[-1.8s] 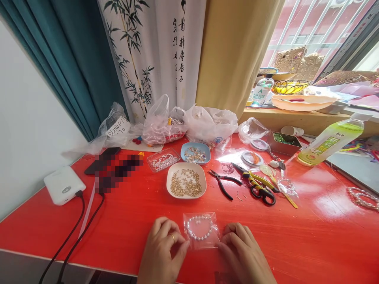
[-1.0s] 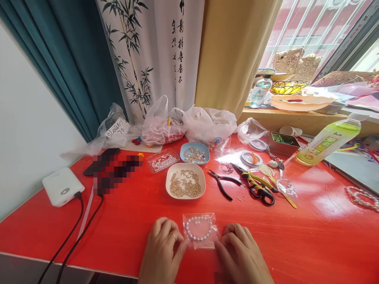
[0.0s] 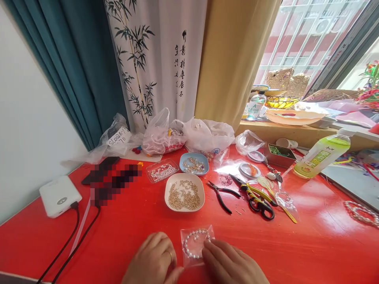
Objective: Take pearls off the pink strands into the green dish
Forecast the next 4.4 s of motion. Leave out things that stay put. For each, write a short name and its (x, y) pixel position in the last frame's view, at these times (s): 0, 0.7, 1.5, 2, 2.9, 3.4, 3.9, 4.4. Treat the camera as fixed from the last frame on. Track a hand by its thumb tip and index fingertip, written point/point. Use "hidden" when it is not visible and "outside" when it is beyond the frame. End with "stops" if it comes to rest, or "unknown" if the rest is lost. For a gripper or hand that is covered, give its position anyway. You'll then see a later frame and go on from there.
pearl bracelet in clear pouch: (197, 245) (195, 139) (222, 147) (236, 151) (256, 149) (283, 150) (288, 201) (288, 201)
small crumpled clear bag: (249, 142) (249, 142) (249, 142) (249, 142) (248, 141) (247, 143) (239, 141) (239, 141)
left hand: (176, 263)/(172, 265) (166, 130)/(172, 129) (171, 129)/(177, 124) (216, 150)/(216, 151) (237, 156)/(236, 157) (234, 153)/(233, 154) (224, 147)/(224, 144) (225, 147)/(224, 148)
right hand: (213, 271)/(203, 255) (200, 140)/(196, 140) unknown

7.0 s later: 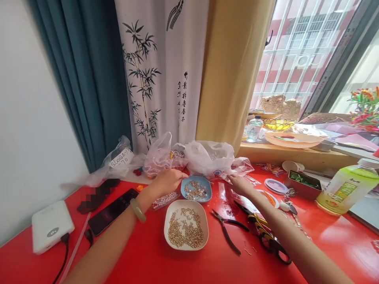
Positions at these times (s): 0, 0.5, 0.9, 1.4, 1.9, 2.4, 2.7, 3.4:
stack of small clear pouches: (228, 192) (228, 192) (228, 192) (215, 189) (202, 212) (197, 203) (182, 190) (232, 187)
left hand: (182, 179)/(190, 179) (206, 198)/(209, 202) (209, 203)/(214, 208) (209, 187)/(210, 184) (206, 193)/(205, 196) (194, 181)/(196, 186) (180, 171)/(182, 176) (192, 182)/(190, 179)
right hand: (228, 183)/(228, 180) (229, 181)/(231, 179) (239, 170)/(240, 169) (221, 193)/(215, 184) (204, 216)/(202, 211) (209, 225)/(210, 234) (202, 220)/(206, 231) (245, 189)/(246, 196)

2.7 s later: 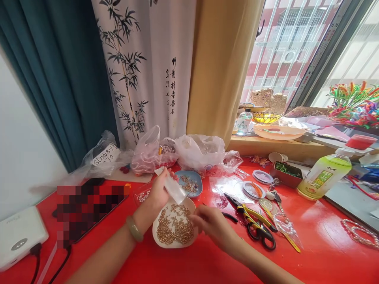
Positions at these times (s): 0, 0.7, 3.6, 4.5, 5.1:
stack of small clear pouches: (172, 186) (222, 180) (233, 185) stops
left hand: (169, 167)/(171, 172) (182, 178)/(180, 174) (185, 181)/(186, 180) (189, 188)/(190, 188) (225, 184)/(229, 178)
right hand: (192, 217)/(196, 226) (235, 181)/(236, 188) (262, 190)/(261, 194) (255, 201)/(256, 208) (264, 170)/(259, 171)

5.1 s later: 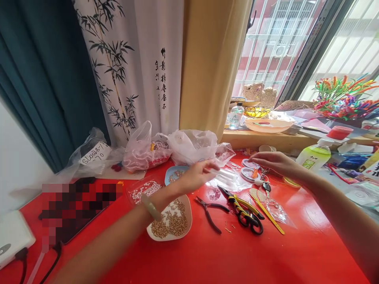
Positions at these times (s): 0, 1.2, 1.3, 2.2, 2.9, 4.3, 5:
yellow-handled pliers: (238, 204) (238, 204) (238, 204) (238, 204) (236, 202) (233, 199) (229, 193)
left hand: (216, 176)/(220, 171) (206, 174)/(209, 175) (205, 177)/(207, 178) (214, 199)/(219, 197) (215, 183)/(217, 184) (218, 186)/(218, 188) (219, 185)/(218, 189)
right hand: (253, 161)/(248, 163) (251, 152)/(247, 154) (248, 155)/(244, 157) unknown

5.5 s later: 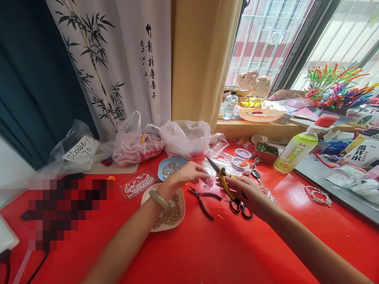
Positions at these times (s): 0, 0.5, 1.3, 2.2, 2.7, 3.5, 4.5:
left hand: (212, 177)/(210, 179) (211, 173)/(208, 176) (208, 164)/(208, 171) (209, 173)/(207, 173) (209, 172)/(205, 174) (194, 167)/(188, 168) (169, 187)/(171, 185)
right hand: (225, 177)/(219, 182) (222, 176)/(215, 179) (221, 179)/(218, 185) (217, 183)/(216, 185) (227, 181)/(225, 182) (191, 170)/(187, 169) (176, 165)/(178, 168)

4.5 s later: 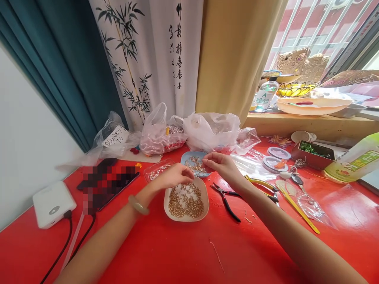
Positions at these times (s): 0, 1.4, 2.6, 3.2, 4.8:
bunch of pink pearl strands: (167, 136) (167, 136) (167, 136) (161, 129) (163, 118)
translucent pearl bag with red print: (160, 133) (160, 133) (157, 142) (160, 138) (161, 132)
left hand: (192, 182)/(194, 180) (166, 155)/(168, 156) (149, 157)/(146, 138) (146, 142)/(155, 132) (153, 139)/(141, 119)
right hand: (203, 160)/(203, 164) (203, 183)/(202, 188) (177, 147)/(177, 143) (165, 116)/(165, 123) (161, 68)/(163, 71)

